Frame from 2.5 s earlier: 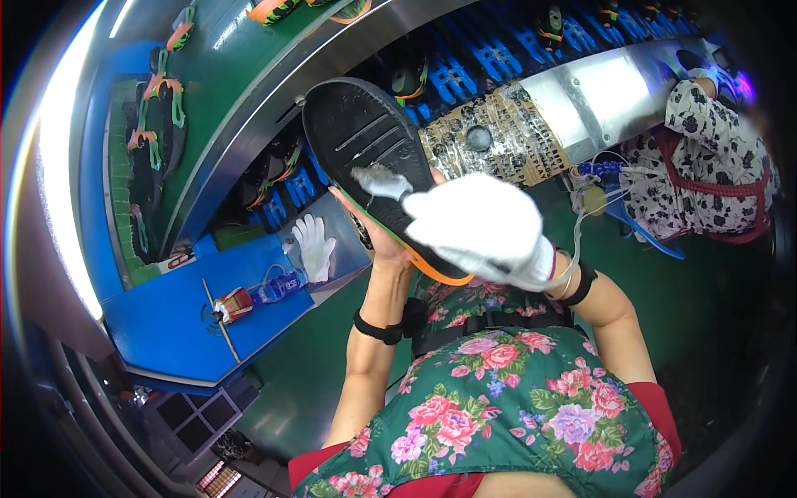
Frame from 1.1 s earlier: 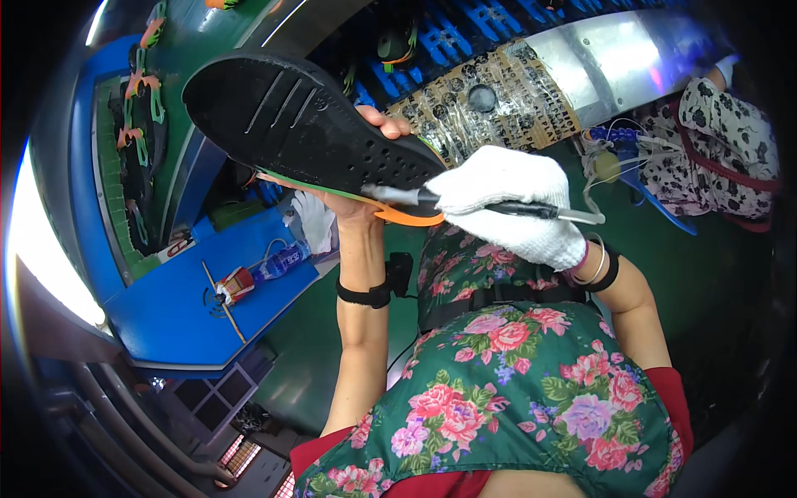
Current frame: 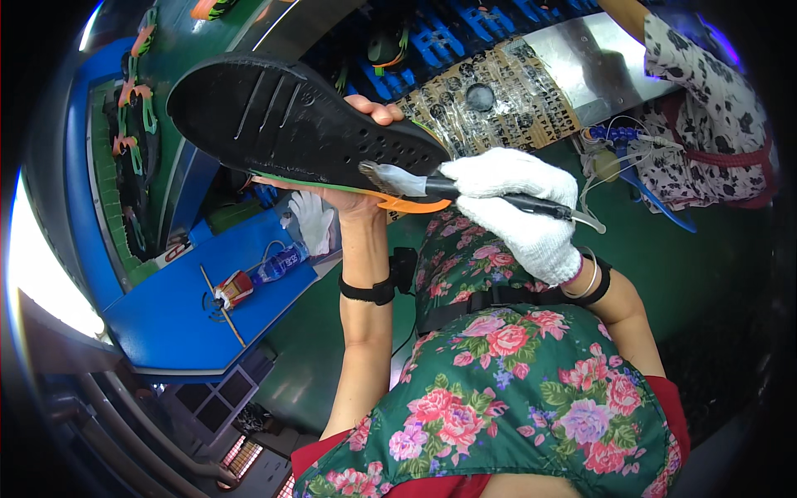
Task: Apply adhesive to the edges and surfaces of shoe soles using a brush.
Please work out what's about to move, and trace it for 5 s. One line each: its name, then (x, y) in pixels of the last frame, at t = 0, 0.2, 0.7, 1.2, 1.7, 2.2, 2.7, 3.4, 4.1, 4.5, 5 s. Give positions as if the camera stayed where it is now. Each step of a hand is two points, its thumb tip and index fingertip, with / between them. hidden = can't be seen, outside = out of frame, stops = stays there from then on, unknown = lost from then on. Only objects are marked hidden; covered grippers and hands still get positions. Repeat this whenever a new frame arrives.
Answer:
glue brush with feed tube: (461, 192) (466, 205) (494, 203) (497, 212) (471, 256) (470, 228) (492, 186) (511, 177) (471, 147) (467, 158) (453, 185)
black sole with orange-green trim: (309, 134) (309, 133) (326, 113) (348, 100) (404, 117) (453, 137) (431, 139) (430, 139) (430, 150) (400, 129) (360, 125)
left hand: (265, 194)/(353, 108) (266, 193)/(355, 107) (266, 179)/(387, 103) (260, 155)/(406, 97) (287, 108)/(436, 78) (393, 85)/(473, 122) (357, 91)/(451, 104) (365, 163)/(419, 133) (392, 167)/(458, 138) (355, 157)/(433, 108) (321, 152)/(382, 86)
right hand: (465, 207)/(460, 187) (469, 218)/(466, 205) (496, 210)/(494, 198) (493, 222)/(494, 209) (476, 275)/(461, 269) (485, 260)/(456, 255) (502, 197)/(496, 186) (508, 192)/(500, 170) (486, 189)/(465, 157) (468, 206)/(446, 184) (458, 213)/(441, 185)

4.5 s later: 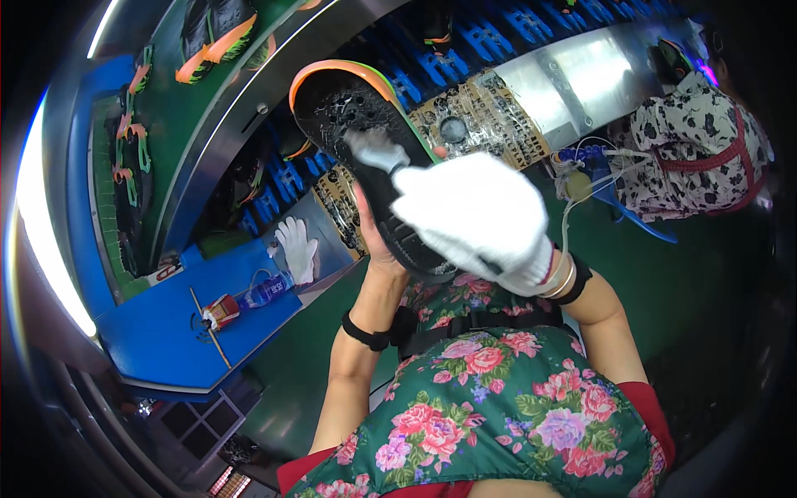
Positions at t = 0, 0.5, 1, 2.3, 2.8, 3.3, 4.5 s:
glue brush with feed tube: (423, 184) (412, 208) (406, 258) (404, 295) (399, 224) (430, 229) (430, 209)
black sole with orange-green trim: (374, 162) (337, 158) (317, 159) (354, 166) (369, 185) (178, 244) (156, 136)
left hand: (334, 188)/(404, 142) (304, 182)/(357, 123) (280, 184)/(339, 118) (292, 179)/(372, 147) (324, 196)/(376, 171) (169, 317)/(191, 208) (142, 86)/(137, 75)
right hand: (427, 226)/(404, 207) (418, 233)/(401, 208) (408, 270)/(387, 264) (412, 307)/(400, 305) (415, 257)/(376, 247) (440, 242)/(429, 223) (431, 212)/(422, 197)

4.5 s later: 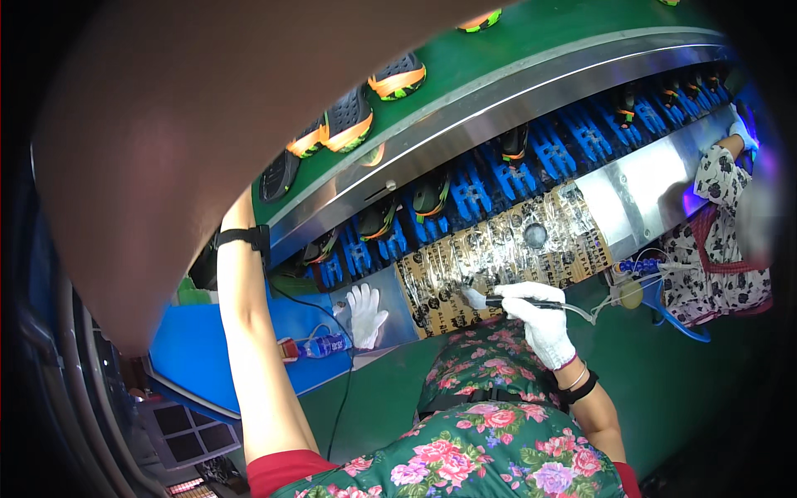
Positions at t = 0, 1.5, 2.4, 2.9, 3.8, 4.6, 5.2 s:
glue brush with feed tube: (508, 301) (522, 295) (548, 285) (556, 278) (500, 273) (476, 277) (484, 287)
black sole with orange-green trim: (306, 134) (306, 134) (340, 101) (428, 54) (479, 291) (477, 289) (469, 305)
left hand: (265, 114)/(261, 100) (319, 78)/(328, 101) (332, 109)/(325, 108) (402, 55)/(400, 50) (465, 302)/(486, 286) (424, 291)/(482, 262) (422, 300)/(476, 271)
right hand: (508, 303)/(503, 290) (521, 298)/(515, 286) (544, 282)/(538, 270) (554, 277)/(550, 265) (504, 282)/(492, 257) (474, 313)/(453, 292) (491, 320)/(478, 299)

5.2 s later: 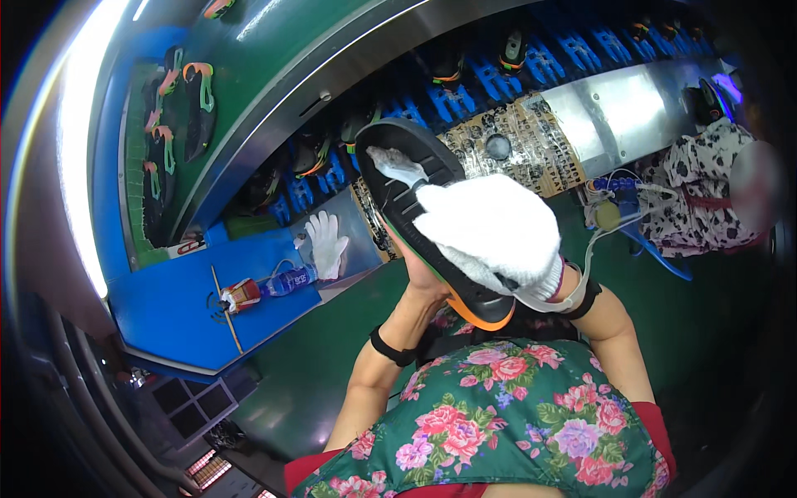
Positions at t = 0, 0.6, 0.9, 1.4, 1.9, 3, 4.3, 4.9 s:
glue brush with feed tube: (442, 199) (458, 194) (447, 228) (452, 225) (465, 239) (465, 268) (485, 245) (487, 241)
black sole with orange-green trim: (430, 224) (439, 220) (432, 217) (421, 215) (404, 207) (373, 184) (349, 167) (365, 157)
left hand: (376, 222)/(435, 185) (382, 219)/(442, 183) (384, 220)/(438, 184) (369, 221)/(436, 187) (362, 210)/(424, 184) (311, 216)/(412, 160) (282, 218)/(398, 149) (291, 200)/(409, 138)
right hand: (455, 240)/(435, 214) (464, 231)/(447, 207) (457, 244)/(443, 217) (457, 253)/(441, 237) (462, 257)/(450, 237) (467, 281)/(458, 265) (481, 263)/(480, 247) (484, 255)/(487, 244)

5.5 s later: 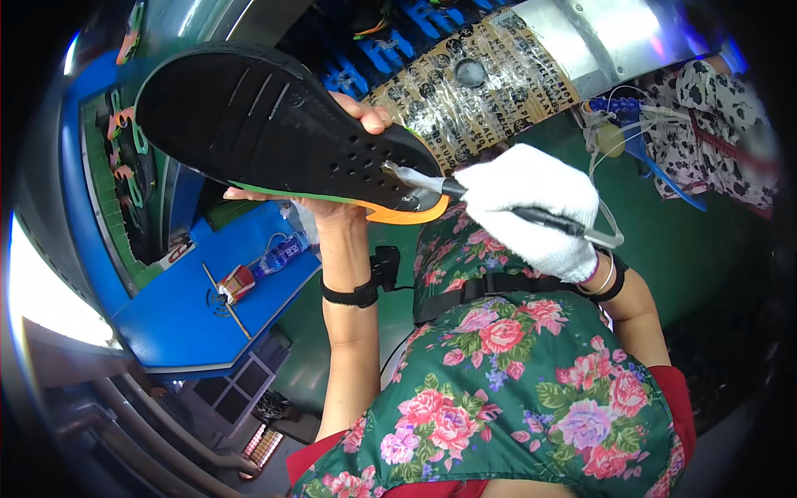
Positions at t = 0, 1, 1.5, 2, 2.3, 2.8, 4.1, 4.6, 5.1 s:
glue brush with feed tube: (479, 197) (456, 251) (442, 232) (448, 150) (443, 145) (451, 172) (390, 197) (397, 229) (422, 211)
black sole with orange-green trim: (293, 134) (381, 121) (419, 140) (400, 141) (414, 138) (390, 140) (322, 137) (308, 133) (295, 146)
left hand: (234, 216)/(335, 108) (281, 104)/(412, 76) (369, 86)/(439, 111) (344, 114)/(417, 107) (378, 141)/(405, 121) (339, 171)/(403, 120) (291, 184)/(360, 101) (287, 154)/(339, 88) (268, 167)/(327, 90)
right hand: (481, 209)/(478, 192) (465, 267)/(446, 255) (454, 252)/(436, 258) (447, 163)/(431, 142) (447, 164)/(426, 150) (452, 192)/(429, 176) (401, 219)/(378, 208) (410, 246)/(374, 249) (423, 231)/(399, 216)

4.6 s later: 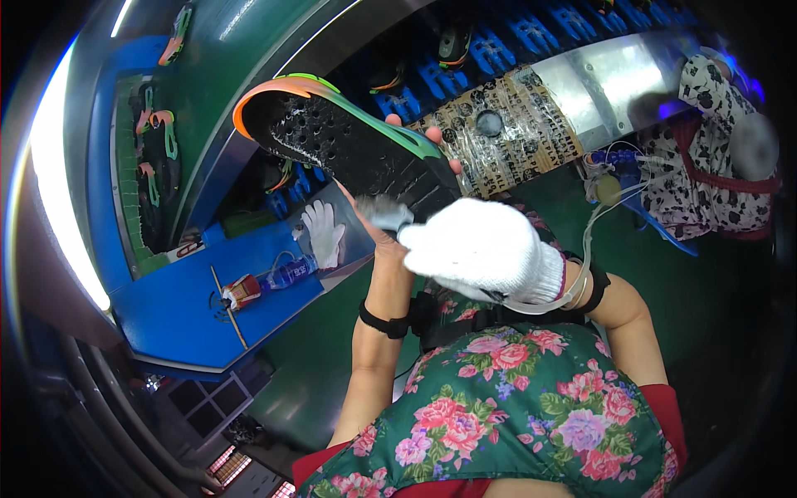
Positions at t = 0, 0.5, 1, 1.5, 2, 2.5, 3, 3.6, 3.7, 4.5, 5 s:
glue brush with feed tube: (430, 243) (454, 229) (457, 281) (445, 270) (441, 277) (432, 224) (490, 201) (482, 184) (477, 186) (509, 185) (513, 186)
black sole with orange-green trim: (355, 152) (342, 161) (359, 158) (390, 162) (393, 160) (393, 170) (273, 222) (179, 133) (180, 122) (185, 117) (165, 123)
left hand: (331, 168)/(389, 117) (311, 176)/(379, 117) (309, 178)/(393, 121) (325, 173)/(403, 132) (335, 165)/(401, 138) (352, 184)/(403, 154) (252, 259)/(287, 207) (166, 190)/(195, 134) (172, 192)/(208, 146) (173, 86)/(172, 79) (240, 6)/(246, 14)
right hand: (437, 261)/(410, 255) (450, 248)/(436, 229) (453, 293)/(434, 286) (458, 292)/(436, 285) (445, 284)/(435, 278) (430, 253)/(403, 245) (504, 205)/(494, 189) (493, 185)/(482, 170) (487, 187)/(476, 172) (512, 187)/(508, 175) (512, 187)/(504, 173)

